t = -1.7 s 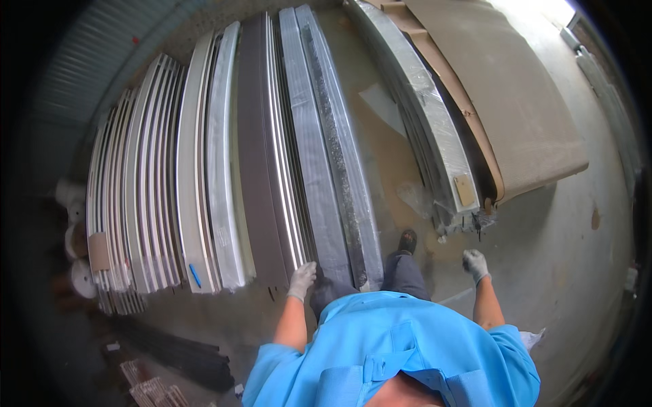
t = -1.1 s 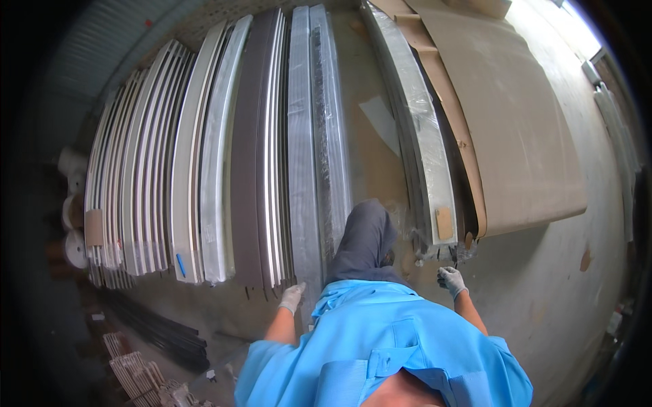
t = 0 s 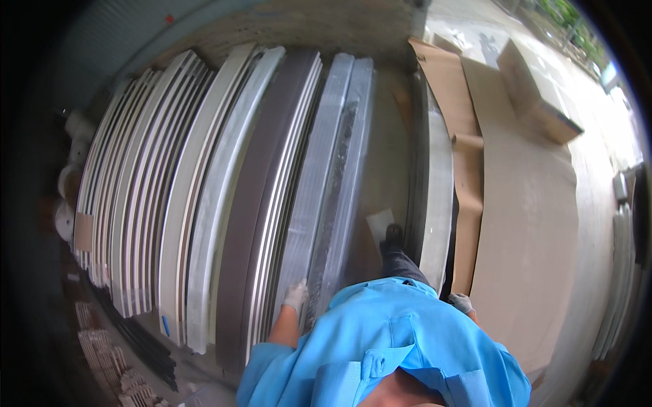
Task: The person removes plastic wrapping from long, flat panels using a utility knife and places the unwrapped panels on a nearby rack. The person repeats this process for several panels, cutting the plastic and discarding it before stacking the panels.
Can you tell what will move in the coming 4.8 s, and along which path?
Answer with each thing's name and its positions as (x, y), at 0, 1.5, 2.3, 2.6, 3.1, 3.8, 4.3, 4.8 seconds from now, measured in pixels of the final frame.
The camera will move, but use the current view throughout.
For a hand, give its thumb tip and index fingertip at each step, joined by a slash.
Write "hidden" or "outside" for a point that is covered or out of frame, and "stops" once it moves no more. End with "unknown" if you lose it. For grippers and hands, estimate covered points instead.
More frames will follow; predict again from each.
left hand: (307, 277)/(309, 283) (382, 197)/(388, 203) (400, 170)/(404, 172) (404, 163)/(409, 173) (423, 247)/(423, 246) (437, 315)/(439, 309) (420, 356)/(421, 349) outside
right hand: (450, 293)/(450, 297) (320, 79)/(329, 91) (344, 91)/(343, 91) (394, 83)/(396, 83) (292, 129)/(295, 132) (289, 257)/(289, 251) (283, 335)/(281, 327) (277, 364)/(278, 358)

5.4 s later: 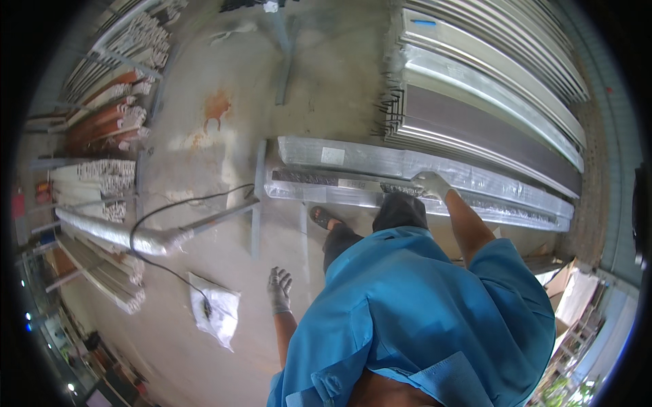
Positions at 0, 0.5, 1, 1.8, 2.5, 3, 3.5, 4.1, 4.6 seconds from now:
blue utility knife: (424, 22) (424, 22) (424, 22) (424, 22) (424, 22) (410, 20) outside outside outside
left hand: (273, 270)/(278, 267) (258, 222)/(262, 222) (265, 146)/(268, 153) (308, 6)/(309, 10) outside outside outside outside unknown
right hand: (411, 183)/(411, 180) (422, 210)/(426, 217) (391, 110)/(390, 106) (385, 1)/(385, 4) (411, 43)/(418, 55) (403, 26)/(407, 30) outside outside outside

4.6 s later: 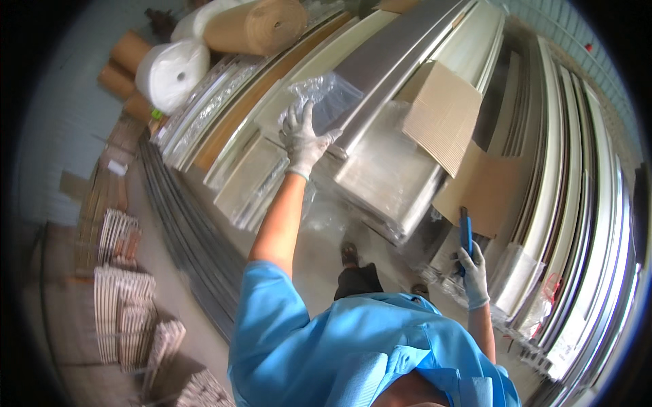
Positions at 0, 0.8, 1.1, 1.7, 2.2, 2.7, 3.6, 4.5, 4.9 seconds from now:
blue utility knife: (466, 236) (451, 237) (438, 201) (432, 155) (408, 167) (413, 184) (413, 184) (385, 174) (370, 169)
long dark brown panel: (392, 59) (392, 59) (392, 59) (392, 59) (392, 59) (392, 59) (364, 81) (348, 77) (342, 75)
piece of clear plastic wrap: (324, 99) (302, 109) (287, 81) (323, 159) (323, 159) (323, 159) (323, 159) (310, 154) (305, 148)
left hand: (342, 134)/(309, 101) (284, 116)/(283, 115) (290, 98)/(293, 93) (315, 118)/(310, 110) (315, 119)/(307, 113) (322, 124)/(313, 118) (313, 122)/(312, 122) (292, 102)/(296, 107) (285, 96)/(291, 102)
right hand: (461, 250)/(461, 242) (437, 247)/(445, 238) (400, 190)/(415, 185) (403, 158)/(422, 140) (388, 179)/(400, 160) (365, 145)/(380, 150) (358, 152)/(376, 158) (326, 162)/(361, 162) (335, 174)/(349, 165)

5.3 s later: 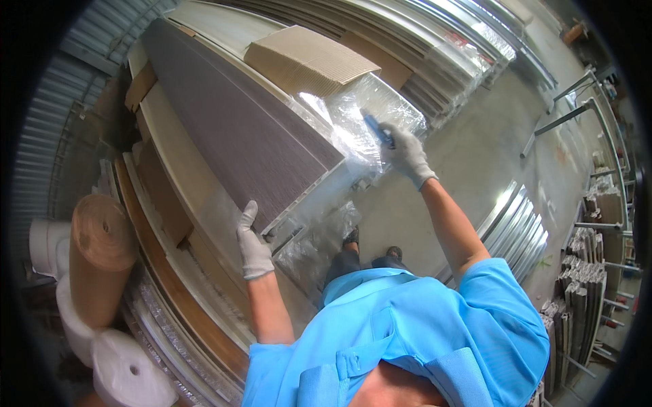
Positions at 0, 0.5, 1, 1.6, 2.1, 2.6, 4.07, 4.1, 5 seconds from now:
long dark brown panel: (234, 117) (238, 120) (239, 121) (273, 146) (370, 211) (357, 207) (380, 235) (385, 236) (481, 251)
piece of clear plastic wrap: (321, 188) (337, 192) (429, 218) hidden hidden hidden hidden hidden hidden
left hand: (252, 200)/(256, 204) (250, 203)/(255, 204) (265, 197)/(269, 197) (344, 244)/(349, 242) (333, 213)/(343, 206) (408, 285)/(412, 277) (344, 236)/(356, 230) (345, 233)/(358, 230) (455, 244)/(444, 243)
right hand: (385, 145)/(381, 126) (360, 183)/(352, 178) (391, 237)/(390, 204) (386, 208)/(382, 207) (501, 295)/(501, 297) (451, 208)/(440, 204) (475, 277)/(474, 283) (477, 279)/(476, 286) (510, 286)/(502, 290)

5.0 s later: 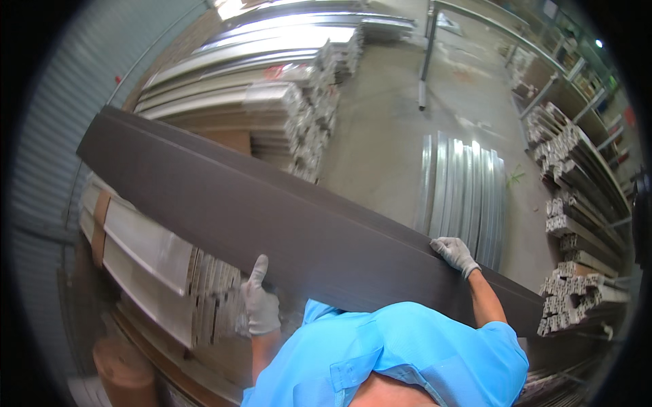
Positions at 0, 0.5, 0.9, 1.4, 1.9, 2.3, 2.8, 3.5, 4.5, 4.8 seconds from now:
long dark brown panel: (316, 244) (362, 136) (403, 76) (421, 35) (451, 24) (476, 20) (471, 17) (468, 24) (486, 30) (486, 30)
left hand: (262, 258)/(272, 260) (315, 114)/(320, 120) (379, 47)/(380, 51) (407, 17)/(405, 21) (435, 2)/(436, 6) outside/(458, 4) outside outside (462, 1)/(468, 9) (468, 26)/(468, 28)
right hand: (431, 242)/(436, 250) (459, 163)/(465, 182) (479, 113)/(484, 134) (476, 77)/(480, 95) (486, 61)/(490, 75) (494, 27)/(499, 39) (483, 11)/(488, 19) (477, 7)/(478, 10) (437, 48)/(437, 55) (394, 60)/(392, 67)

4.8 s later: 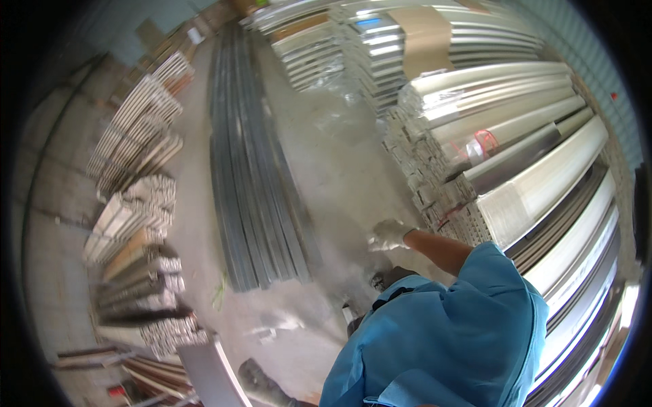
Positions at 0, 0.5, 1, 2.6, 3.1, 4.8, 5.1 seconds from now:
creased brown cardboard sheet: (425, 41) (425, 41) (425, 41) outside outside outside outside
left hand: (248, 363)/(251, 363) (258, 189)/(255, 191) (321, 67)/(318, 69) (404, 12)/(420, 11) outside (365, 16)/(376, 17) (384, 29)/(396, 24)
right hand: (371, 248)/(372, 241) (374, 152)/(378, 152) (379, 88)/(383, 89) outside (418, 3)/(422, 2) (368, 25)/(377, 29) (374, 25)/(383, 29)

